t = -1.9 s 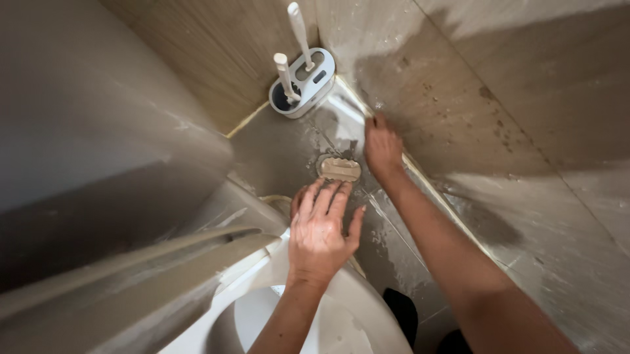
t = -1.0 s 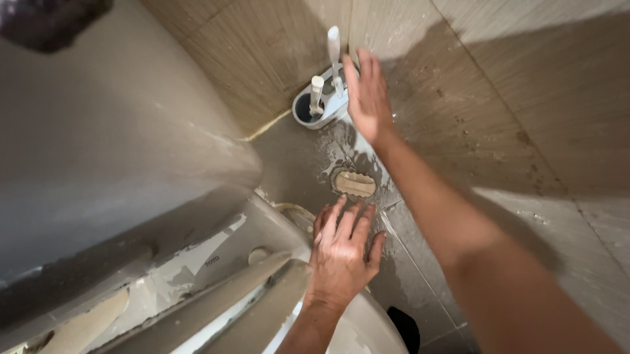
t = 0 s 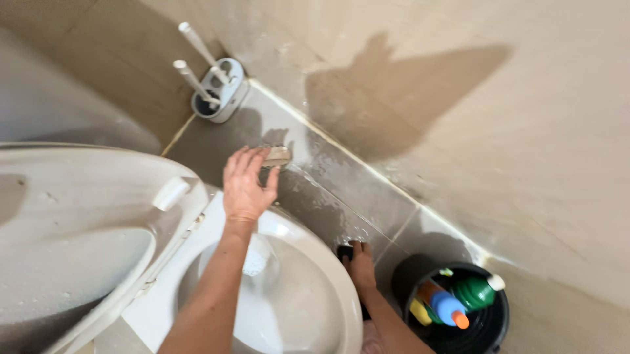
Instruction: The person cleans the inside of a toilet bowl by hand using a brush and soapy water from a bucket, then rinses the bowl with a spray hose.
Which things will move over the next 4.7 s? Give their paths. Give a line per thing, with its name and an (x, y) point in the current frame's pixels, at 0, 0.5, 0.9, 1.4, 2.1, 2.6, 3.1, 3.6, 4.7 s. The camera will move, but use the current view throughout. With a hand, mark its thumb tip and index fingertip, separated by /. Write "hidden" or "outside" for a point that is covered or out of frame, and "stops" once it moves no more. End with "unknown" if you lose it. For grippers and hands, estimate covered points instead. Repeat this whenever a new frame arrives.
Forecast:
green soap pouch: (446, 272) (446, 272) (446, 272) (446, 272) (444, 257) (513, 278) (467, 287) (469, 291) (466, 305)
green bottle with white cap: (476, 292) (476, 292) (476, 292) (476, 292) (476, 292) (476, 292) (476, 292) (507, 259) (449, 250)
left hand: (272, 168)/(266, 148) (395, 273)/(395, 251) (433, 325)/(434, 301) (440, 326)/(437, 304) (440, 314)/(436, 293) (485, 301)/(495, 260) (439, 279)/(441, 266) (449, 286)/(435, 269) (463, 299)/(436, 303)
right hand: (345, 258)/(352, 242) (399, 310)/(405, 297) (437, 324)/(444, 319) (455, 266)/(452, 261) (446, 255)/(446, 251) (509, 294)/(506, 293) (485, 264)/(501, 274) (478, 264)/(515, 251) (441, 260)/(453, 247)

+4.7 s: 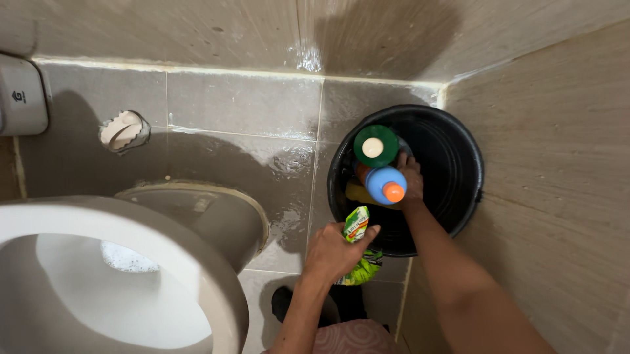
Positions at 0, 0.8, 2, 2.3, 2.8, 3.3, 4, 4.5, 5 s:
green soap pouch: (358, 248) (352, 301) hidden hidden hidden hidden hidden hidden hidden
wooden scrub brush: hidden (433, 213) outside hidden hidden hidden hidden hidden hidden
left hand: (377, 232)/(353, 246) (374, 262)/(340, 233) unknown
right hand: (387, 178)/(397, 157) (450, 231)/(437, 202) outside unknown

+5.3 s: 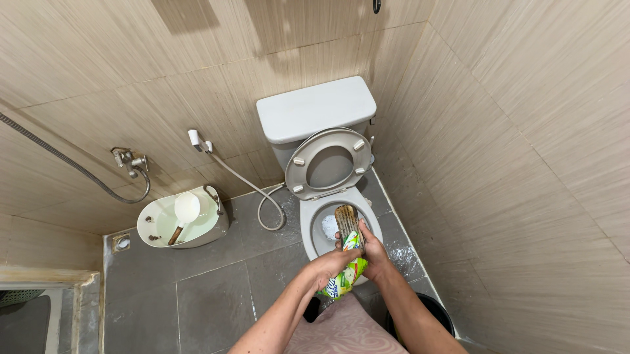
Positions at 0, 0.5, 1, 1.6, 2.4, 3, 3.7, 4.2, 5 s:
green soap pouch: (344, 270) (340, 271) (341, 273) (340, 274) (341, 277) (340, 277) (336, 280) (367, 305) (424, 330)
wooden scrub brush: (348, 227) (351, 228) (351, 228) (349, 227) (347, 230) (346, 232) (381, 238) (445, 330) outside
left hand: (360, 252)/(363, 262) (354, 256)/(360, 265) (361, 239)/(364, 256) (360, 250)/(365, 262) (356, 249)/(363, 260) (351, 250)/(360, 262) (351, 268)/(352, 275) (374, 309)/(369, 293) (429, 334)/(421, 321)
right hand: (363, 219)/(341, 224) (366, 220)/(344, 227) (365, 220)/(345, 223) (364, 221)/(341, 225) (360, 223)/(338, 229) (361, 223)/(338, 230) (398, 235)/(375, 232) (460, 341)/(441, 320) outside

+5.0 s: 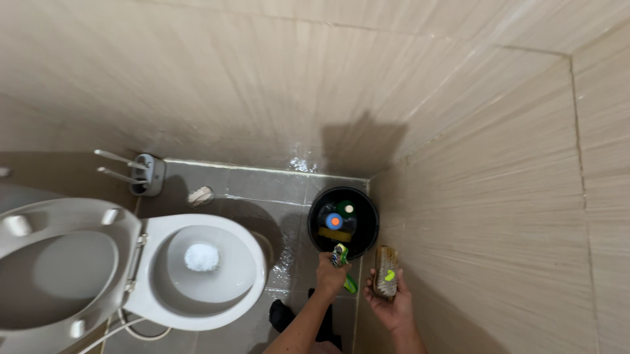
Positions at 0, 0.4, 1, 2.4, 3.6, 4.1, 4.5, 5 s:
green soap pouch: (343, 265) (359, 236) (344, 227) hidden hidden hidden hidden hidden
wooden scrub brush: (386, 271) (387, 254) (354, 270) outside outside outside outside outside
left hand: (349, 266)/(334, 258) (360, 235)/(350, 230) (331, 247)/(350, 259) outside outside outside outside outside
right hand: (401, 269)/(377, 268) (399, 253)/(379, 250) (366, 265)/(345, 266) outside outside outside outside outside

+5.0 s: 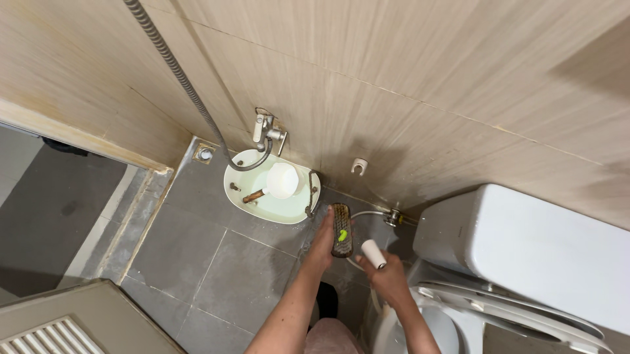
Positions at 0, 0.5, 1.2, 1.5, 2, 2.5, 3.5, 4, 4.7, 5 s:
wooden scrub brush: (341, 230) (358, 236) (357, 238) (355, 241) (327, 253) (329, 255) (348, 251) (385, 305) outside (400, 348)
white bidet sprayer with hose: (373, 254) (375, 267) (384, 257) (374, 266) (371, 190) (364, 164) (367, 161) (367, 161) (367, 161) hidden
left hand: (329, 207)/(343, 211) (355, 213)/(362, 218) (352, 218)/(353, 220) (352, 224)/(344, 224) (315, 232)/(315, 239) (317, 235)/(314, 245) (334, 231)/(334, 230) (381, 278)/(373, 270) (385, 308)/(378, 285) (397, 298)/(384, 272)
right hand: (360, 258)/(363, 263) (360, 272)/(364, 277) (366, 260)/(370, 271) (359, 271)/(363, 276) (355, 195)/(367, 186) (354, 169)/(364, 158) (369, 216)/(353, 230) (404, 299)/(380, 295) outside (399, 346)/(411, 345)

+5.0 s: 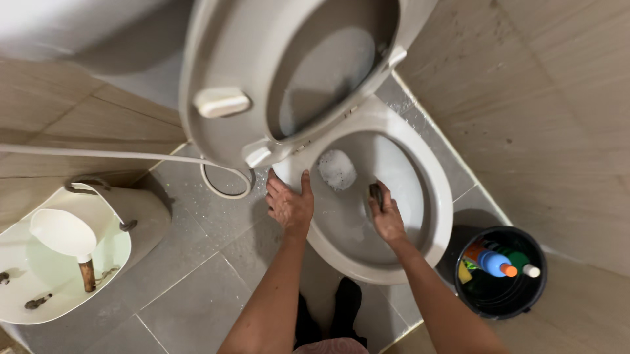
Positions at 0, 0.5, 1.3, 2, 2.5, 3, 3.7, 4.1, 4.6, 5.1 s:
wooden scrub brush: (376, 197) (399, 182) (369, 220) (403, 175) (406, 180) (407, 182) (341, 225) (330, 214) (339, 230) (361, 250)
right hand: (373, 199)/(380, 182) (388, 191)/(393, 180) (371, 244)/(363, 219) (396, 192)/(398, 170) (404, 195)/(404, 174) (400, 205)/(402, 181) (346, 238)/(343, 213) (329, 211)/(329, 217) (338, 232)/(342, 228) (360, 253)/(365, 245)

